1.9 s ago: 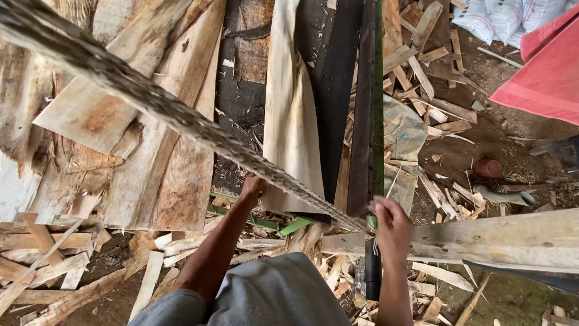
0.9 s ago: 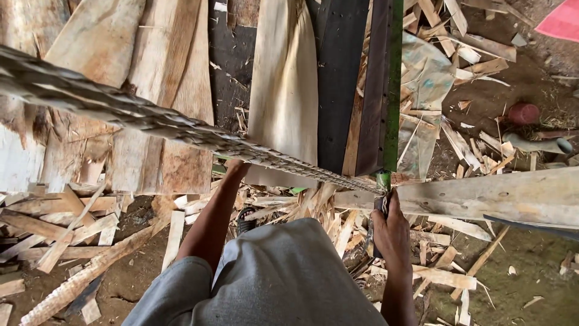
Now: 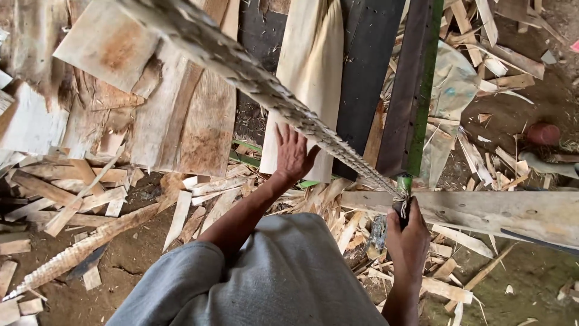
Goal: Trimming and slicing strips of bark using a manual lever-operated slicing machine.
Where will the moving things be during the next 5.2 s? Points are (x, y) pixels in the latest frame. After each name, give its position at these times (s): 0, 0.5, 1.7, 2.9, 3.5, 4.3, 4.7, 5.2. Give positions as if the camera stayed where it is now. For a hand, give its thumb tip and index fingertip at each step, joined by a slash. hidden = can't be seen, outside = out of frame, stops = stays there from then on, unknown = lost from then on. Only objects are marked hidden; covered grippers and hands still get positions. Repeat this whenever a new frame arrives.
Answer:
pale bark strip: (306, 68) (314, 71) (304, 76) (291, 82) (320, 91) (350, 91) (351, 93) (351, 97)
green slicer blade lever with black handle: (412, 101) (413, 103) (413, 103) (413, 103) (413, 103) (413, 103) (404, 96) (405, 89)
left hand: (320, 145)/(303, 120) (323, 159)/(311, 130) (291, 165)/(301, 137) (245, 169)/(247, 166) (256, 185)/(251, 177) (305, 164)/(309, 156) (307, 172)/(304, 152) (302, 169)/(310, 165)
right hand: (392, 213)/(416, 198) (403, 218)/(409, 209) outside (320, 212)/(317, 202) (318, 187)/(324, 174) (344, 213)/(353, 193) (367, 223)/(375, 216) (377, 227)/(387, 210)

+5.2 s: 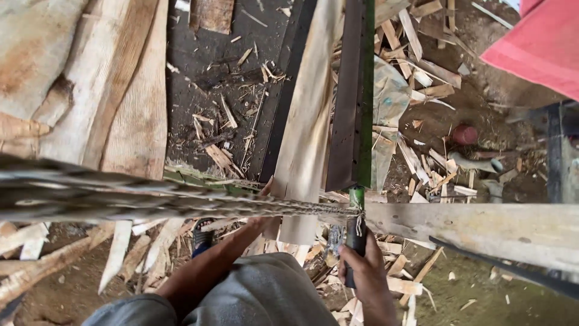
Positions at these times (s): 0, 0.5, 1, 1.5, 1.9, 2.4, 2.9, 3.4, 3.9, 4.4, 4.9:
pale bark strip: (308, 113) (307, 122) (315, 103) (315, 103) (311, 101) (308, 101) (323, 99) (314, 108) (305, 115) (279, 134) (277, 127)
green slicer blade lever with black handle: (354, 113) (333, 131) (348, 121) (345, 127) (356, 124) (365, 123) stops
left hand: (267, 188)/(274, 183) (286, 198)/(282, 176) (293, 157)/(288, 134) (295, 162)/(288, 136) (292, 158)/(283, 137) (285, 167)/(277, 156) (297, 181)/(298, 169) (291, 166)/(291, 164) (288, 130)/(289, 131) (249, 79)/(243, 96) (258, 95)/(258, 95)
right hand: (341, 248)/(349, 228) (308, 234)/(313, 230) (325, 236)/(332, 230) (321, 234)/(330, 227) (330, 236)/(334, 235) (341, 236)/(361, 222) (286, 224)/(292, 209) (284, 235)/(285, 224) (291, 232)/(296, 220) (297, 244)/(296, 238) (287, 242)/(287, 241)

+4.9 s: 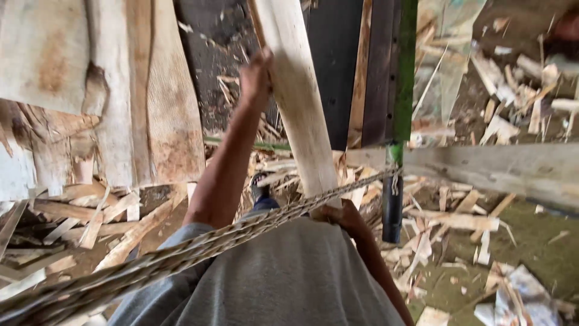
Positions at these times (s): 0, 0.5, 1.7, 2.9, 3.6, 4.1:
pale bark strip: (296, 86) (294, 54) (283, 99) (338, 62) (346, 59) (349, 62)
green slicer blade lever with black handle: (393, 77) (393, 77) (393, 77) (393, 77) (389, 63) (376, 80)
left hand: (267, 51)/(269, 50) (303, 134)/(298, 128) (284, 124)/(287, 118) (329, 134)/(320, 106) (333, 113)/(334, 86) (336, 111)/(337, 90)
right hand: (322, 208)/(323, 205) (319, 190)/(321, 176) (306, 187)/(305, 177) (334, 195)/(332, 181) (375, 194)/(384, 186) (358, 193)/(375, 182)

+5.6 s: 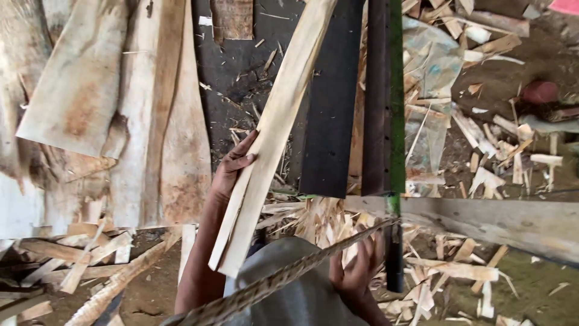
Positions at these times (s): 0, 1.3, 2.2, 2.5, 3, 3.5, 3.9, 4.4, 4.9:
pale bark strip: (276, 122) (44, 12) (319, 107) (326, 111) (328, 113) (333, 109) (328, 111) (336, 105) (338, 108)
green slicer blade lever with black handle: (386, 118) (386, 118) (386, 118) (386, 118) (382, 114) (377, 116) (362, 122) (375, 121) (374, 128)
left hand: (256, 158)/(254, 130) (94, 40)/(82, 25) (311, 203)/(309, 189) (310, 193)/(310, 180) (323, 196)/(325, 176) (331, 186)/(332, 168) (325, 175)/(323, 161) (328, 152)/(327, 142) (330, 158)/(322, 129)
right hand: (340, 243)/(365, 229) (101, 62)/outside (322, 182)/(338, 173) (388, 241)/(375, 236) (384, 260)/(392, 243) (381, 258)/(389, 239) (363, 246)/(370, 236) (373, 244)/(383, 234) (374, 249)/(381, 239)

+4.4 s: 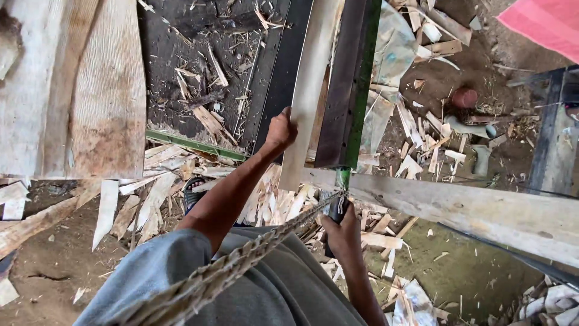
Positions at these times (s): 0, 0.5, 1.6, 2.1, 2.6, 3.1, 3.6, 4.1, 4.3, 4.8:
pale bark strip: (311, 72) (312, 77) (319, 59) (320, 57) (325, 57) (315, 62) (329, 54) stops
green slicer blade lever with black handle: (348, 95) (345, 103) (360, 96) (346, 98) (357, 94) (330, 99) (347, 94) (356, 91) (365, 87) (343, 92)
left hand: (294, 122)/(294, 111) (294, 129)/(291, 96) (296, 109)/(293, 83) (298, 109)/(300, 94) (305, 98)/(302, 99) (301, 103)/(298, 99) (305, 100)/(297, 72) (352, 191)/(354, 186) (355, 189)/(345, 180) (332, 183)/(330, 177)
right hand: (322, 217)/(333, 208) (322, 222)/(330, 213) (325, 214)/(335, 208) (311, 209)/(322, 204) (320, 209)/(330, 204) (294, 207)/(301, 204) (310, 205)/(317, 203) (321, 209)/(328, 207) (331, 211)/(341, 209) (307, 201)/(315, 199)

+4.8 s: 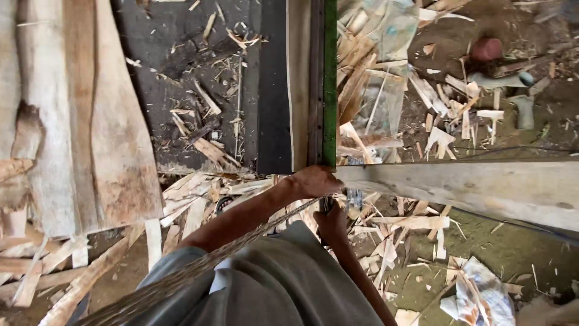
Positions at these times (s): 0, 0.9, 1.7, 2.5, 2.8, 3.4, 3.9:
pale bark strip: (299, 72) (288, 99) (229, 179) (191, 181) (184, 172) (186, 183) (183, 192)
green slicer blade lever with black handle: (324, 100) (341, 113) (329, 146) stops
thin bark offcut sliver: hidden hidden (256, 165) (268, 161) (242, 179) (234, 255) (227, 226)
left hand: (336, 191)/(333, 185) (276, 155)/(281, 153) (231, 234)/(231, 226) (181, 237)/(187, 224) (156, 257)/(159, 239) (135, 292)/(144, 267) (152, 275)/(164, 244)
right hand: (315, 214)/(324, 210) (331, 224)/(338, 216) (247, 213)/(248, 212) (279, 221)/(281, 215) (254, 227)/(268, 213) (215, 157)/(218, 153) (216, 163)/(217, 163)

